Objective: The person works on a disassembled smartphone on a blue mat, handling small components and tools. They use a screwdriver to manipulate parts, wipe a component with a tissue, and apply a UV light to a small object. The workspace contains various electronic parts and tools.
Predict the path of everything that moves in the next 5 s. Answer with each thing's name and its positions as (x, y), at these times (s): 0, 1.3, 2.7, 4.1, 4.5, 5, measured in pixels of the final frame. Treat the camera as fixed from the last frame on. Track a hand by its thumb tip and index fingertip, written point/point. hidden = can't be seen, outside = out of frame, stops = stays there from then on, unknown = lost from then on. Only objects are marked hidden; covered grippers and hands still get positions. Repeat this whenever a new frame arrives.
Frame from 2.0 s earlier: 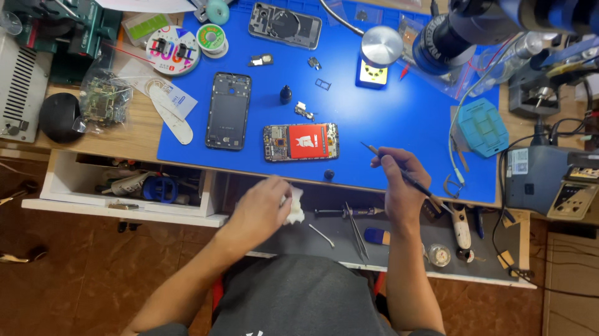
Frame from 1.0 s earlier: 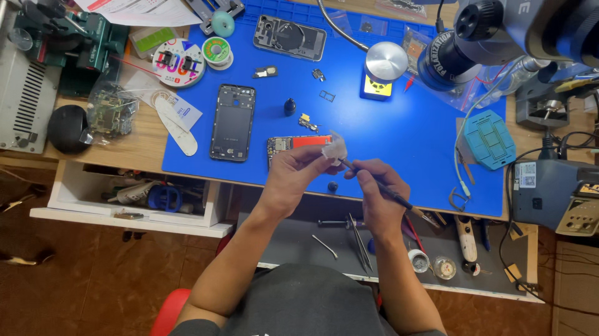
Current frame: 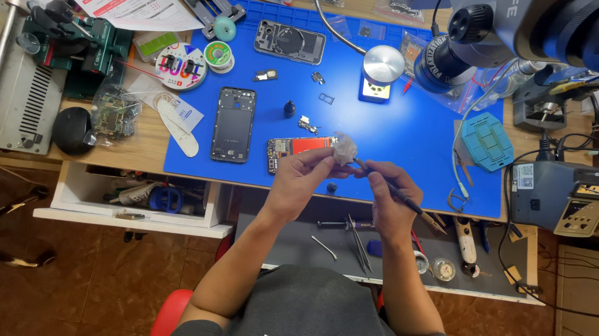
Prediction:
crumpled white tissue: (344, 149) (323, 159) (338, 149) (339, 164) (301, 139) (344, 160)
slim black precision blade tool: (395, 192) (411, 201) (397, 196) (397, 193) (420, 191) (406, 183)
left hand: (341, 158)/(351, 151) (316, 169)/(324, 160) (336, 159)/(350, 150) (344, 175)/(346, 164) (304, 147)/(307, 140) (344, 170)/(344, 154)
right hand: (372, 174)/(369, 164) (382, 186)/(379, 183) (370, 178)/(368, 168) (368, 181)/(363, 175) (400, 178)/(390, 175) (374, 168)/(371, 164)

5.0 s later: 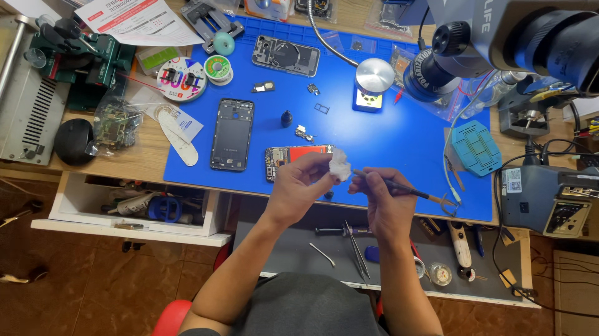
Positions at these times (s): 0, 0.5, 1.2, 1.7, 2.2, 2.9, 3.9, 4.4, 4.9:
crumpled white tissue: (340, 166) (311, 153) (374, 152) stops
slim black precision blade tool: (401, 188) (418, 184) (406, 178) (396, 178) (379, 181) (377, 175) (375, 180) (367, 186) (379, 177)
small black dropper bottle: (285, 119) (285, 119) (285, 119) (300, 142) (310, 154) (313, 153) (313, 151) (309, 152) (311, 147)
left hand: (340, 176)/(340, 161) (313, 158)/(314, 150) (289, 136)/(269, 118) (312, 151)/(305, 135) (321, 165)/(317, 146) (322, 159)/(308, 147) (321, 157)/(304, 150) (313, 154)/(297, 153) (312, 160)/(305, 144)
right hand: (369, 174)/(367, 170) (399, 169)/(390, 171) (385, 160)/(402, 145) (368, 165)/(370, 155) (348, 164)/(350, 156) (349, 159)/(349, 152) (347, 160)/(350, 152) (343, 165)/(345, 159) (353, 161)/(356, 153)

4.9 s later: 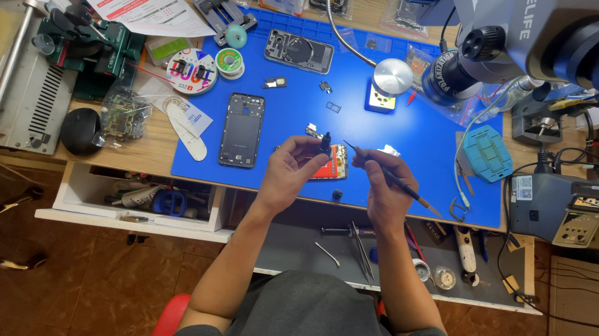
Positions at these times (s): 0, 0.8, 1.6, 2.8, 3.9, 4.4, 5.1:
slim black precision blade tool: (393, 178) (390, 184) (388, 173) (398, 174) (399, 164) (383, 152) (382, 156)
small black dropper bottle: (325, 145) (327, 148) (307, 130) (297, 113) stops
tiny phone component: (320, 136) (320, 136) (320, 136) hidden (359, 122) (354, 124) (355, 134)
left hand: (326, 159)/(318, 142) (319, 156)/(327, 141) (309, 138)/(302, 125) (325, 138)/(323, 138) (354, 116)/(357, 115) (353, 121)/(355, 120) (352, 132)/(352, 132)
right hand: (367, 161)/(370, 153) (356, 162)/(359, 155) (369, 156)/(366, 152) (378, 155)/(379, 148) (379, 136)/(381, 129) (361, 127)/(364, 122) (358, 134)/(356, 133)

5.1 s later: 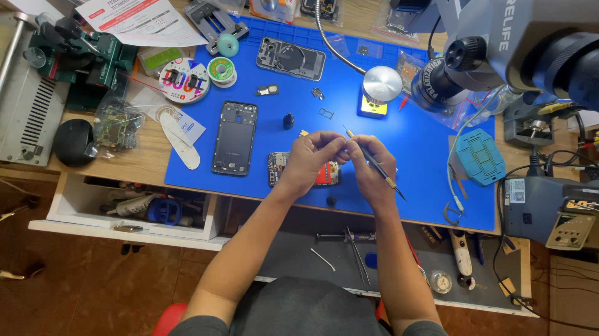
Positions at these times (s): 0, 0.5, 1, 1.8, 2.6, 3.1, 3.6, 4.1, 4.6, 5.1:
slim black precision blade tool: (374, 162) (393, 163) (392, 167) (387, 171) (384, 173) stops
right hand: (350, 142)/(349, 141) (365, 150)/(364, 144) (361, 150)/(362, 145) (355, 154)/(358, 147) stops

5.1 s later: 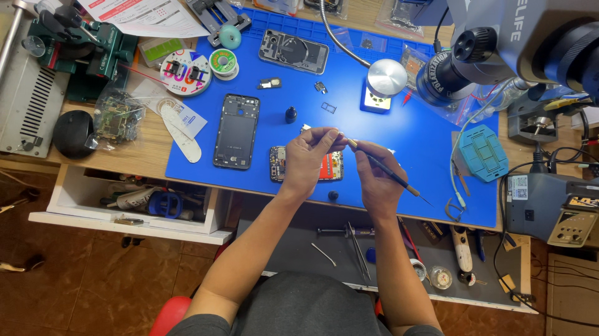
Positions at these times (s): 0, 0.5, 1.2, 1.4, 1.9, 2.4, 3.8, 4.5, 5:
slim black precision blade tool: (386, 169) (386, 169) (392, 158) (384, 163) (344, 180) stops
tiny phone component: (341, 134) (341, 135) (323, 135) (317, 132) (316, 139) (338, 143) (346, 149) stops
blue UV lamp with yellow label: (377, 100) (377, 100) (377, 100) (377, 100) (377, 102) (362, 140) (358, 149) stops
left hand: (337, 132)/(338, 131) (337, 131)/(338, 130) (317, 135)/(320, 133) (311, 132)/(314, 130) (310, 140)/(313, 139) (334, 140)/(336, 141) (348, 148)/(349, 147) stops
right hand: (358, 151)/(360, 144) (359, 151)/(361, 144) (385, 155)/(383, 185) (375, 164)/(400, 191) (365, 111)/(384, 83) (369, 129)/(354, 124) (360, 144)/(355, 120) stops

